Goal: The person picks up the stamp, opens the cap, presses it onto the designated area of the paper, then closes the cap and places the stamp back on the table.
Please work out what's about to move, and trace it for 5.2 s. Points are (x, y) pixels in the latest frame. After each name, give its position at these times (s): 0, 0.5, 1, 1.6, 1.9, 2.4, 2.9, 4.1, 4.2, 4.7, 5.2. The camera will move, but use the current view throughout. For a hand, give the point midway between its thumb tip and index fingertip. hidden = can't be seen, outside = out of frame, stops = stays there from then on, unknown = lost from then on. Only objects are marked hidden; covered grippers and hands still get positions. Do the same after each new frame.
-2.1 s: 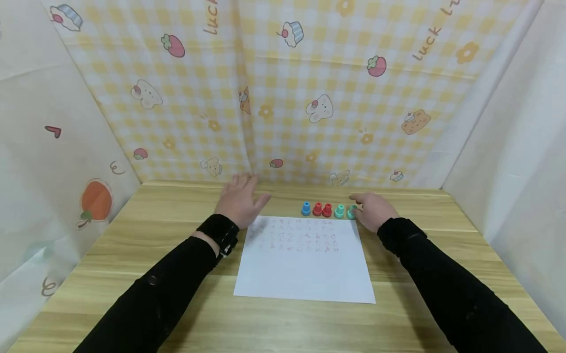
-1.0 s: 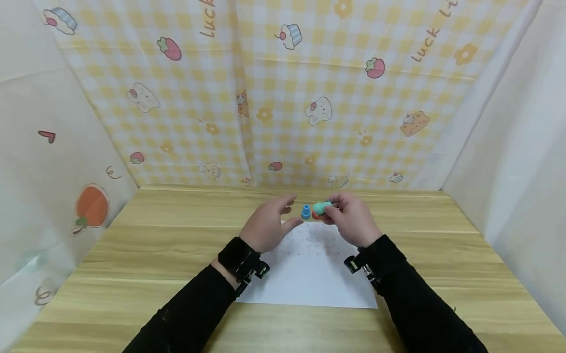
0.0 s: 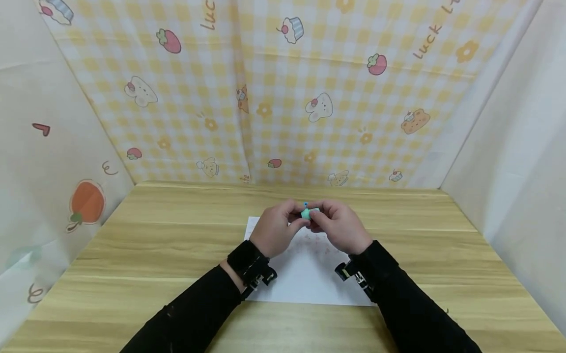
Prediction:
mint green stamp: (307, 214) (306, 217) (305, 218) (310, 214) (322, 208) (336, 208) (338, 213) (338, 218) stops
right hand: (304, 212) (304, 216) (304, 217) (309, 212) (320, 207) (333, 205) (337, 216) (337, 220) stops

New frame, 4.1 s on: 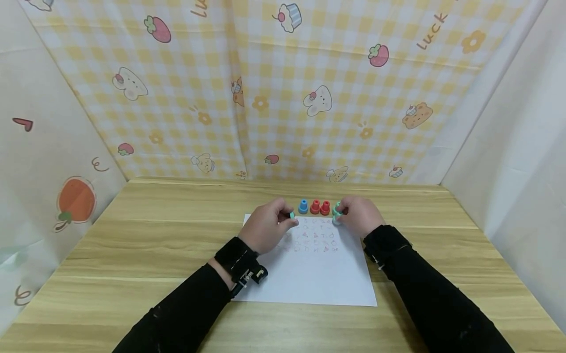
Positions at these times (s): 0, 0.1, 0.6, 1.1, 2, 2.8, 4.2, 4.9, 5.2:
mint green stamp: (337, 216) (337, 216) (337, 218) (337, 219) (337, 218) (337, 218) (337, 217) (338, 218) (343, 206)

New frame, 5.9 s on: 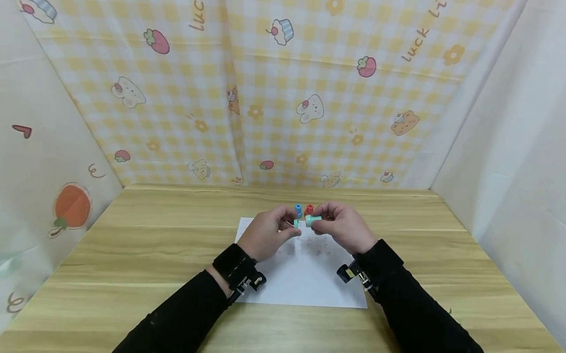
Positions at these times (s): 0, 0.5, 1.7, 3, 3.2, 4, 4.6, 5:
mint green stamp: (312, 221) (306, 225) (306, 226) (304, 227) (308, 224) (360, 205) (361, 216) (359, 217)
left hand: (297, 227) (299, 230) (300, 231) (301, 234) (301, 230) (275, 219) (262, 218) (261, 218)
right hand: (309, 223) (304, 228) (302, 230) (301, 231) (307, 226) (357, 204) (359, 214) (356, 215)

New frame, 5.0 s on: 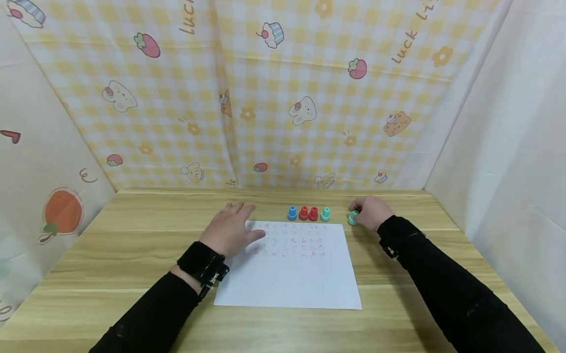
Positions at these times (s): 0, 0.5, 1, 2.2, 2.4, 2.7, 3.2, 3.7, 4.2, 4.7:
mint green stamp: (325, 214) (325, 214) (325, 214) (325, 214) (325, 212) (327, 205) (313, 212) (300, 221) (295, 220) (292, 223)
right hand: (350, 216) (349, 215) (336, 207) (322, 211) (323, 207) (324, 203) (312, 210) (298, 220) (290, 221) (285, 224)

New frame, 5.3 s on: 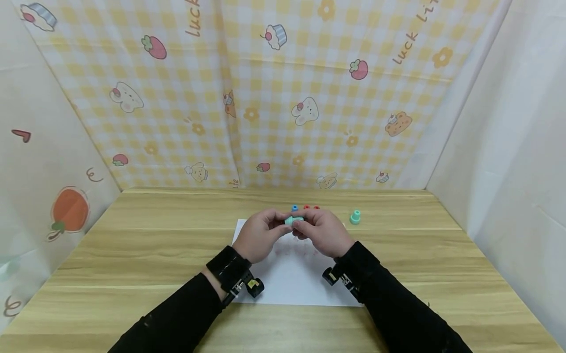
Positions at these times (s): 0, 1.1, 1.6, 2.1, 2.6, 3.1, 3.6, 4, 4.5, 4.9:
mint green stamp: (294, 221) (295, 220) (296, 219) (303, 214) (322, 211) (328, 221) (328, 227) stops
right hand: (288, 222) (289, 221) (291, 221) (299, 214) (320, 209) (325, 219) (325, 225) (325, 228) stops

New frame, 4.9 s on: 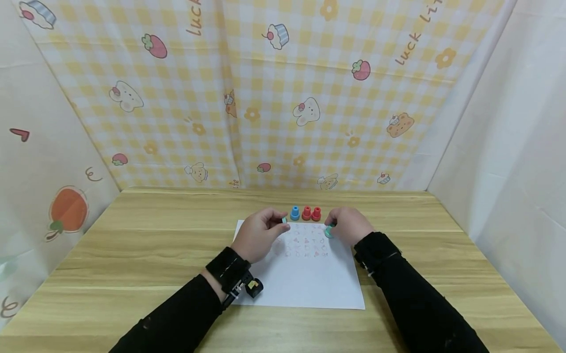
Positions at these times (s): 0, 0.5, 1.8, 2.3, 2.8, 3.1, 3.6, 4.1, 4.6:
mint green stamp: (328, 231) (328, 231) (328, 230) (329, 230) (329, 231) (329, 230) (330, 210) (312, 215) (300, 223)
right hand: (326, 232) (326, 233) (327, 233) (327, 232) (326, 233) (327, 233) (327, 212) (308, 218) (299, 227)

